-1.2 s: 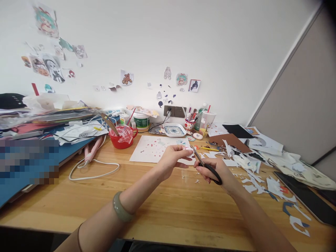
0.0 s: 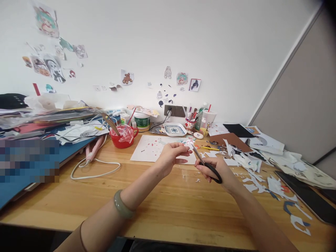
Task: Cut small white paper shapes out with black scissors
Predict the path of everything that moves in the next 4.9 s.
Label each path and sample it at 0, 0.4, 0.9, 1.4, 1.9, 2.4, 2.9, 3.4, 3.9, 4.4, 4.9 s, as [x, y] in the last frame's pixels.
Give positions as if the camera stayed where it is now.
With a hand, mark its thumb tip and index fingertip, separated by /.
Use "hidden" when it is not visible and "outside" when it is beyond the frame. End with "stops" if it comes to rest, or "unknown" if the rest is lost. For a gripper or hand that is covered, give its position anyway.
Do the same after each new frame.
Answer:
left hand: [190, 147]/[188, 150] [188, 145]/[186, 146] [191, 149]/[188, 149] [192, 150]/[188, 151] [192, 149]/[189, 150] [191, 149]/[189, 149] [188, 147]/[186, 148] [193, 155]/[192, 156] stops

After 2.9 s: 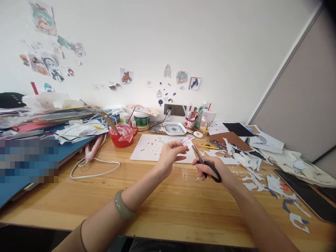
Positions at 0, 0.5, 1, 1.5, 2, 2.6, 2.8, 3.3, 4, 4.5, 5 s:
small white paper piece with pink print: [188, 146] [189, 153] stops
left hand: [188, 146]/[186, 147] [193, 154]/[192, 155] [191, 155]/[191, 155] [191, 155]/[191, 156] [192, 154]/[192, 156] [193, 154]/[192, 156] stops
right hand: [195, 164]/[194, 167] [195, 164]/[194, 168] [195, 165]/[193, 168] [195, 166]/[193, 168] [196, 167]/[193, 169] [195, 169]/[192, 169] stops

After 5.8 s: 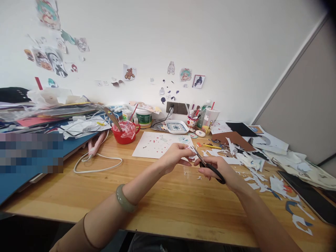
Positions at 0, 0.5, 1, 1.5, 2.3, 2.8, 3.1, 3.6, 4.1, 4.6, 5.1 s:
black-handled scissors: [205, 164] [205, 163] [206, 163] [206, 163] [206, 163] [206, 162] [206, 162] [205, 161] [194, 160] [201, 151] [208, 148]
small white paper piece with pink print: [192, 154] [192, 155] [193, 155] [193, 155] [193, 156] [193, 156] [193, 156] [193, 156] [184, 155] [194, 151] [200, 147]
left hand: [196, 154]/[195, 156] [195, 151]/[194, 154] [196, 151]/[192, 153] [196, 151]/[192, 153] [196, 150]/[191, 152] [196, 150]/[192, 153] [196, 151]/[193, 154] [195, 151]/[192, 154] [186, 151]/[181, 152] [186, 148]/[181, 148] [180, 154]/[181, 154]
right hand: [198, 169]/[196, 167] [198, 168]/[196, 167] [199, 168]/[196, 167] [199, 167]/[197, 167] [199, 166]/[198, 167] [199, 165]/[198, 167] [199, 165]/[198, 167] [198, 164]/[198, 167] [190, 163]/[193, 169] [192, 155]/[192, 152] [200, 150]/[201, 145]

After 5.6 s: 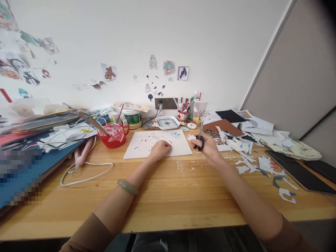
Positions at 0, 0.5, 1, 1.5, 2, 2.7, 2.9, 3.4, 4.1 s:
black-handled scissors: [200, 138] [199, 138] [200, 138] [203, 137] [207, 136] [206, 136] [204, 136] [194, 146] [199, 142]
small white paper piece with pink print: [192, 138] [191, 139] [192, 139] [194, 137] [198, 135] [197, 135] [196, 137] [186, 151] [172, 141]
left hand: [171, 148]/[171, 149] [173, 144]/[174, 146] [176, 143]/[177, 144] [179, 154]/[187, 150] [184, 156]/[184, 157] [163, 135]/[166, 135] [164, 134]/[164, 135] [185, 152]/[185, 153] [176, 141]/[174, 142]
right hand: [192, 140]/[193, 136] [191, 140]/[192, 136] [191, 141]/[192, 136] [194, 139]/[195, 135] [198, 137]/[198, 133] [198, 137]/[198, 133] [196, 139]/[197, 135] [188, 154]/[186, 147] [191, 148]/[192, 143]

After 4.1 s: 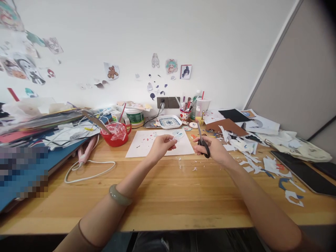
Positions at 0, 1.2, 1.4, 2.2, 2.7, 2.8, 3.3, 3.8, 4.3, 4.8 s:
black-handled scissors: [202, 142] [201, 145] [201, 144] [194, 155] [196, 158] [195, 161] [190, 157] [199, 148] [204, 145] [205, 145]
small white paper piece with pink print: [174, 140] [182, 163] [183, 166] [183, 162] [179, 152] [176, 151] [172, 143] [175, 142] [190, 153] [194, 156]
left hand: [178, 140]/[176, 142] [178, 159]/[180, 161] [178, 157]/[178, 159] [183, 164]/[183, 164] [178, 154]/[178, 157] [176, 151]/[176, 154] [173, 142]/[173, 145] [175, 141]/[176, 143] [189, 155]/[190, 156] [190, 155]/[194, 160]
right hand: [194, 148]/[194, 142] [196, 149]/[194, 142] [197, 149]/[194, 142] [196, 161]/[192, 155] [199, 167]/[193, 159] [198, 170]/[191, 162] [191, 163]/[186, 155] [193, 152]/[192, 147] [194, 150]/[196, 143] [196, 151]/[198, 144]

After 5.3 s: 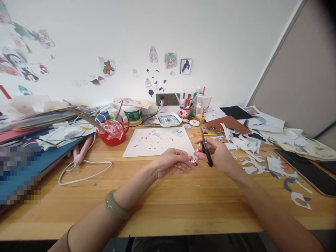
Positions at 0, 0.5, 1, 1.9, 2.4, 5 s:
black-handled scissors: [205, 148] [210, 144] [209, 145] [209, 137] [212, 138] hidden
small white paper piece with pink print: [193, 158] [190, 152] [181, 150] [174, 141] [182, 159] [179, 160]
left hand: [192, 155]/[194, 160] [191, 155]/[190, 156] [186, 150]/[183, 151] [177, 141]/[175, 141] [180, 156]/[180, 158] [176, 156]/[179, 159]
right hand: [195, 154]/[197, 144] [198, 148]/[199, 140] [198, 148]/[199, 140] [204, 141]/[203, 134] [206, 139]/[206, 133] unknown

